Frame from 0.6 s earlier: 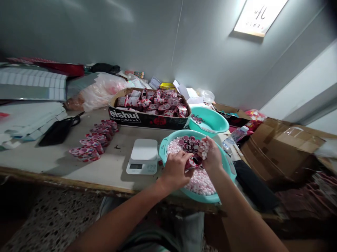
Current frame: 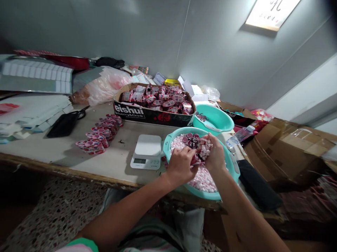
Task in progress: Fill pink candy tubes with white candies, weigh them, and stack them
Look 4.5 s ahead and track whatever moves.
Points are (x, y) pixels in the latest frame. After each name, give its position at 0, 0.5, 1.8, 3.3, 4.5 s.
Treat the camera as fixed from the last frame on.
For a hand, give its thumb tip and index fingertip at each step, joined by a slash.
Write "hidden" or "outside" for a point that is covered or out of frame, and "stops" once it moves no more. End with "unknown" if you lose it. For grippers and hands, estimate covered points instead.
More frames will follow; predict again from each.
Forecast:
pink candy tube: (196, 160) (196, 159) (196, 158) (190, 159) (190, 156)
handful of white candies: (206, 148) (204, 147) (200, 144) hidden hidden
right hand: (209, 133)/(206, 138) (206, 134)/(203, 136) (205, 131)/(208, 143) (194, 153)/(188, 145) (201, 155)/(206, 167)

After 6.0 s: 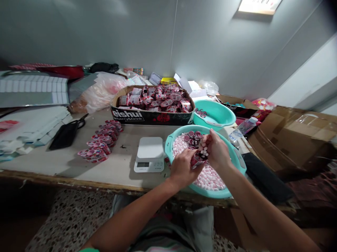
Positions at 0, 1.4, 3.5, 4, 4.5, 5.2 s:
pink candy tube: (199, 159) (151, 136) (147, 143) stops
left hand: (205, 164)/(201, 152) (157, 139)/(152, 129) (121, 165)/(121, 162) (120, 164)/(120, 162) (120, 165)/(120, 163) (118, 167)/(119, 164)
right hand: (209, 129)/(205, 141) (229, 163)/(226, 169) (198, 172)/(198, 170) (194, 168)/(196, 175) (202, 150)/(201, 151) (158, 120)/(157, 123)

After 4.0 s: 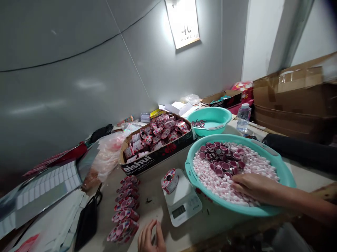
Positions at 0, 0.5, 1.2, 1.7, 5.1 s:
left hand: (157, 224)/(156, 222) (158, 227)/(157, 223) (157, 230)/(156, 226) (157, 233)/(157, 227) (171, 186)/(166, 177)
right hand: (233, 185)/(242, 192) (226, 160)/(226, 162) (169, 154)/(170, 158) (163, 157)/(165, 163) (227, 172)/(225, 170)

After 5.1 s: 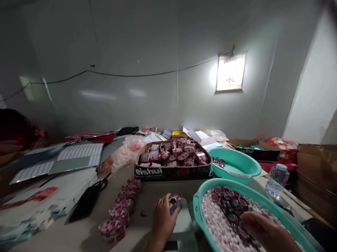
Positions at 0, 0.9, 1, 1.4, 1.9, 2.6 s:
pink candy tube: (174, 203) outside outside outside outside outside
left hand: (175, 208)/(173, 196) outside/(185, 250) outside outside outside outside
right hand: (243, 226)/(241, 224) outside/(192, 240) outside/(190, 239) outside outside outside

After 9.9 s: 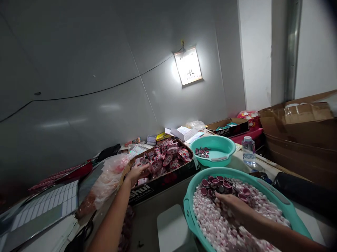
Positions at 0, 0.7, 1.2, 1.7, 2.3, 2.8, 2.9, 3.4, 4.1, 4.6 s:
pink candy tube: (143, 170) (178, 215) (208, 216) (230, 226) (232, 226) (231, 223) (233, 225) (231, 224) (222, 232) (218, 224)
handful of white candies: hidden (235, 220) (234, 205) (233, 202) (231, 198) (229, 198) (229, 199) hidden hidden hidden
left hand: (149, 164)/(148, 164) (173, 208)/(174, 202) (212, 224)/(204, 207) (237, 237)/(224, 212) (241, 234)/(229, 209) (241, 233)/(228, 208) (241, 233)/(228, 208) (240, 233)/(229, 211) (226, 243)/(215, 220) (223, 236)/(213, 216)
right hand: (213, 193)/(221, 208) (224, 207)/(224, 211) (227, 191)/(230, 192) unknown

